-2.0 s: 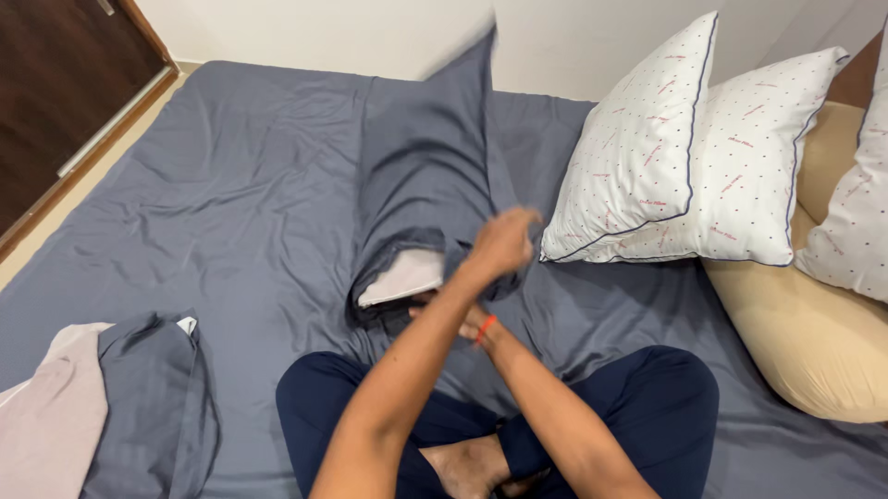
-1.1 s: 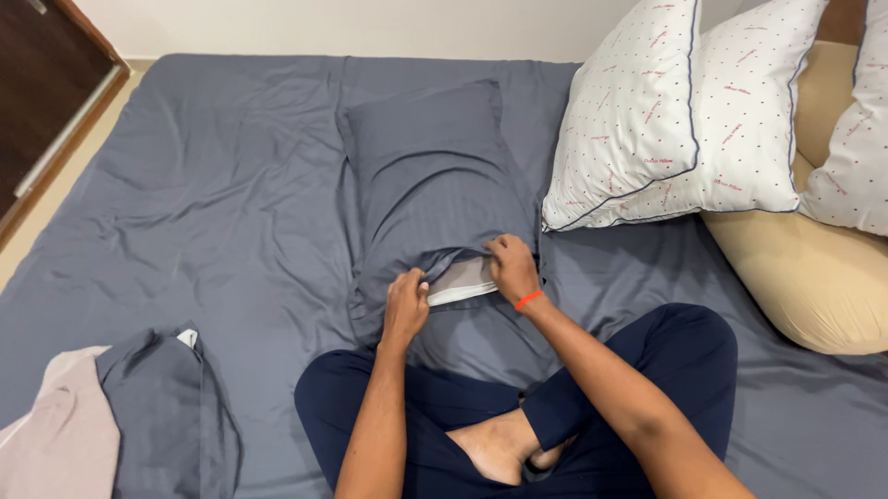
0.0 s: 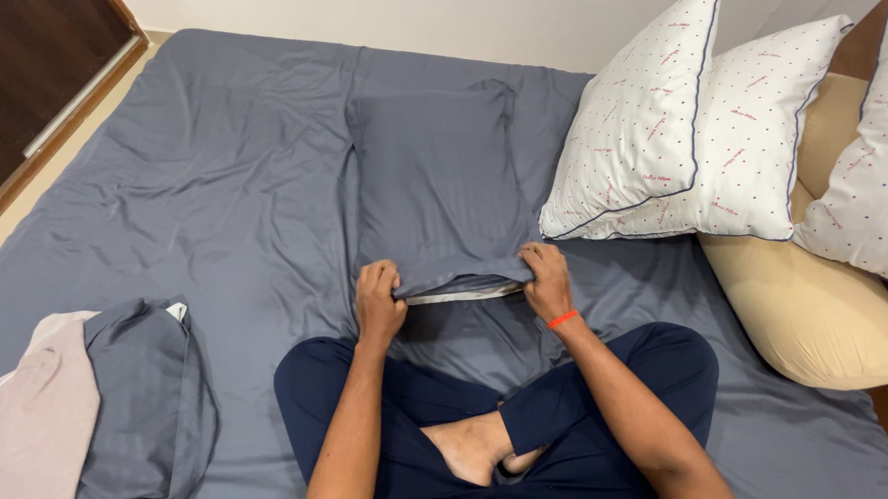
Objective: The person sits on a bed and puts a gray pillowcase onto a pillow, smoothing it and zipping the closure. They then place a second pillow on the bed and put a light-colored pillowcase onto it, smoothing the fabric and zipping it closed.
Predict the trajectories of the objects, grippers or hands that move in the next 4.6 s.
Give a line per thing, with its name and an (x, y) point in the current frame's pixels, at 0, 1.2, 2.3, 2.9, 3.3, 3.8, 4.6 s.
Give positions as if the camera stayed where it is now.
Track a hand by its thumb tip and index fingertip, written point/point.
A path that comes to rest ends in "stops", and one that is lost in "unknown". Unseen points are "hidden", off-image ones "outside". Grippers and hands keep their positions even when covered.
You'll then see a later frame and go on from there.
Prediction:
left hand: (394, 297)/(398, 283) (422, 307)/(416, 301) (447, 181)/(436, 158) (441, 133)/(433, 114) (443, 131)/(429, 105) (434, 109)/(410, 86) (420, 123)/(381, 112)
right hand: (533, 276)/(523, 258) (535, 292)/(514, 284) (448, 183)/(451, 158) (442, 149)/(450, 125) (442, 113)/(449, 91) (443, 110)/(461, 89) (455, 126)/(482, 110)

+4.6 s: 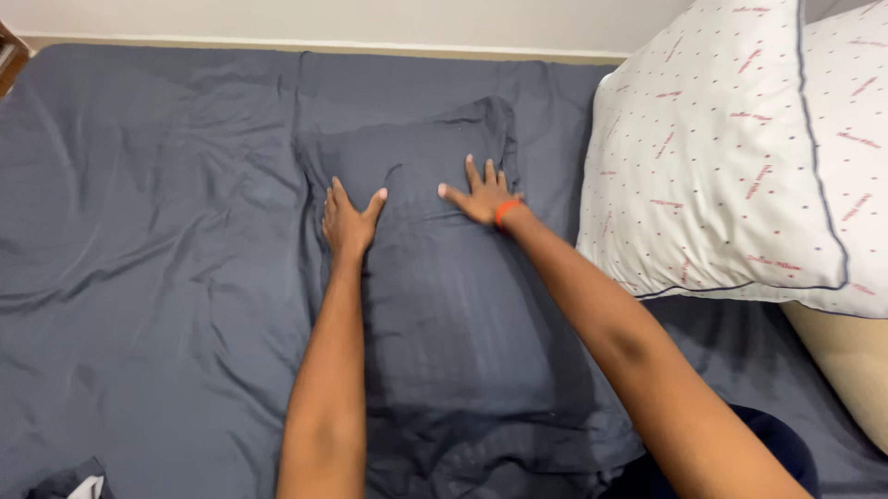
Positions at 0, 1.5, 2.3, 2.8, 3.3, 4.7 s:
pillow in gray pillowcase: (441, 284) (314, 298) (499, 290) (493, 295) (454, 185) (465, 319)
left hand: (389, 189)/(332, 174) (280, 33)/outside (383, 330)/(341, 338) (410, 325)/(393, 323) (351, 243)/(311, 186) (342, 490)/(313, 480)
right hand: (439, 191)/(471, 158) (575, 346)/(589, 320) (563, 356)/(592, 311) (564, 290)/(549, 294) (563, 184)/(541, 189) (609, 405)/(627, 358)

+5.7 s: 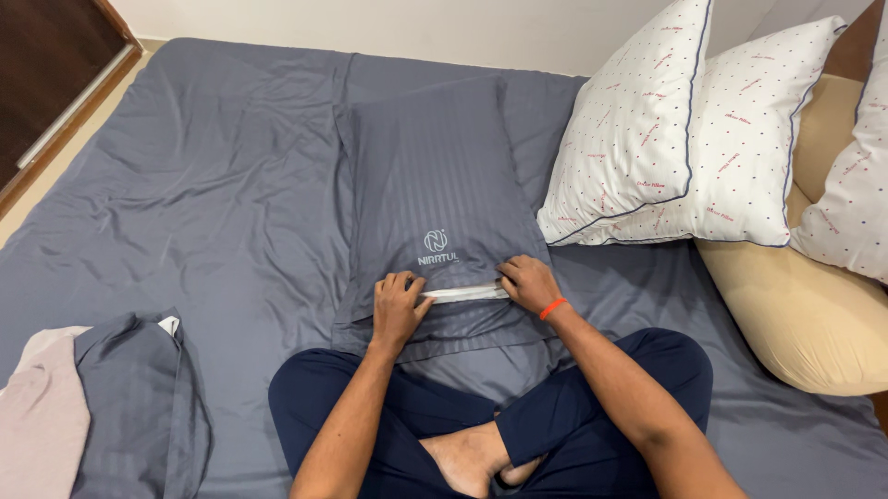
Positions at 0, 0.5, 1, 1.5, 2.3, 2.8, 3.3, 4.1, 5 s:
left hand: (432, 300)/(423, 280) (430, 283)/(433, 259) (436, 288)/(445, 276) (434, 295)/(444, 284) (438, 311)/(441, 305) (440, 281)/(439, 282) (439, 306)/(437, 302) (459, 320)/(452, 318) (490, 308)/(481, 304)
right hand: (504, 277)/(500, 269) (519, 268)/(511, 262) (504, 288)/(500, 286) (506, 293)/(505, 293) (505, 279)/(505, 277) (490, 297)/(491, 289) (438, 342)/(443, 312) (547, 313)/(546, 306) (543, 324)/(557, 276)

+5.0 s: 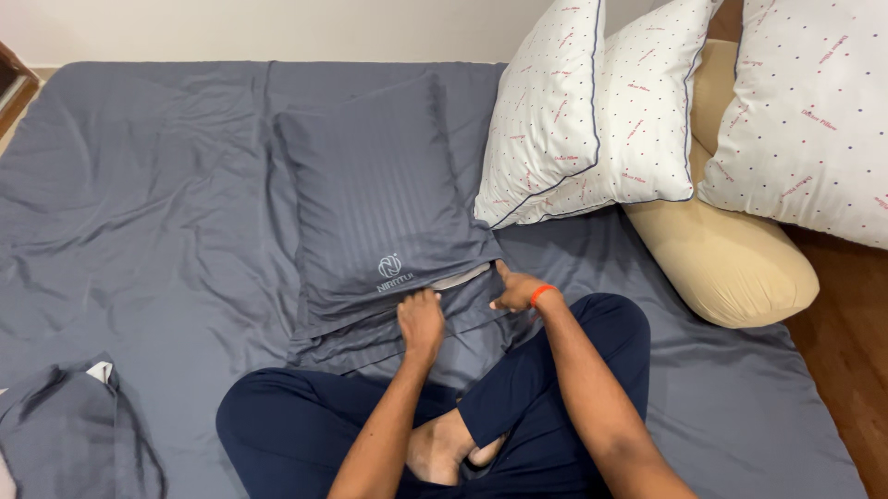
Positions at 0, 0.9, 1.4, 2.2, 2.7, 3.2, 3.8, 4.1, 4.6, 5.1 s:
left hand: (441, 298)/(433, 296) (451, 305)/(446, 307) (446, 310)/(440, 310) (474, 284)/(459, 288) (484, 269)/(475, 263) (493, 266)/(485, 257) (456, 252)/(460, 231) (429, 271)/(422, 251) (377, 300)/(365, 282) (379, 292)/(375, 301)
right hand: (493, 306)/(501, 258) (497, 297)/(499, 261) (494, 299)/(498, 262) (495, 302)/(499, 257) (497, 305)/(496, 254) (500, 307)/(498, 252) (494, 309)/(490, 253) (484, 306)/(485, 255) (439, 283)/(425, 271) (435, 274)/(434, 260)

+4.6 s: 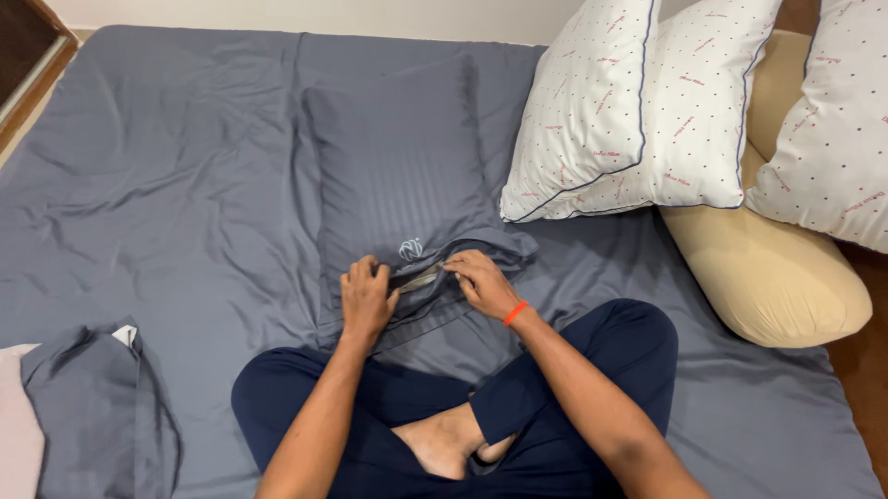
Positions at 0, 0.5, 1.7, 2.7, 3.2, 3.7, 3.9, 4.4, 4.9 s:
left hand: (396, 290)/(386, 270) (399, 282)/(394, 291) (408, 243)/(406, 245) (345, 315)/(343, 305) (333, 292)/(333, 283) (338, 295)/(332, 291) (336, 300)/(330, 299) (327, 299)/(326, 285) (349, 295)/(333, 299)
right hand: (461, 278)/(447, 265) (456, 268)/(456, 254) (457, 272)/(460, 270) (459, 268)/(456, 266) (432, 288)/(425, 270) (346, 345)/(330, 319) (349, 343)/(339, 319) (366, 328)/(348, 308) (366, 318)/(352, 300)

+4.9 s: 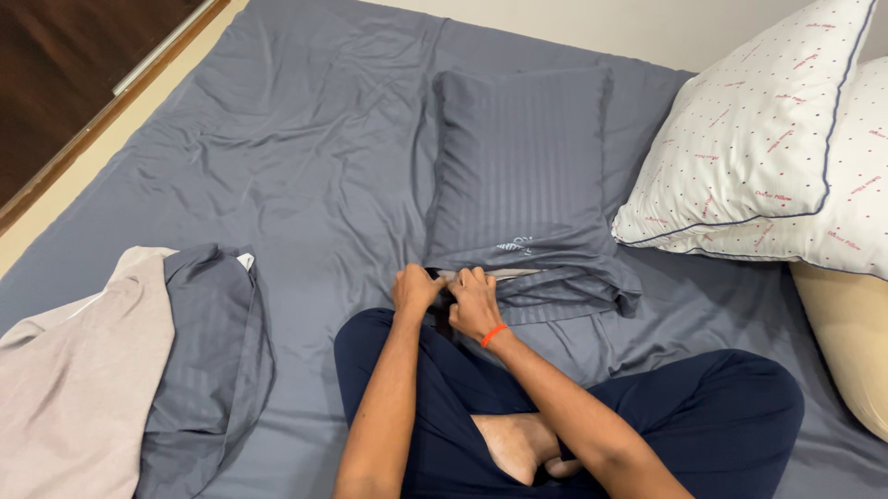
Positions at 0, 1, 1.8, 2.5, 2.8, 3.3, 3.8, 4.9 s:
left hand: (442, 279)/(426, 278) (429, 252)/(425, 246) (426, 248)/(424, 252) (421, 249)/(425, 264) (428, 258)/(418, 265) (410, 297)/(389, 279) (406, 300)/(384, 280) (518, 270)/(513, 266)
right hand: (457, 305)/(448, 284) (445, 279)/(451, 263) (423, 307)/(445, 256) (430, 308)/(446, 283) (437, 302)/(443, 274) (441, 328)/(449, 276) (556, 303)/(563, 290) (571, 273)/(576, 279)

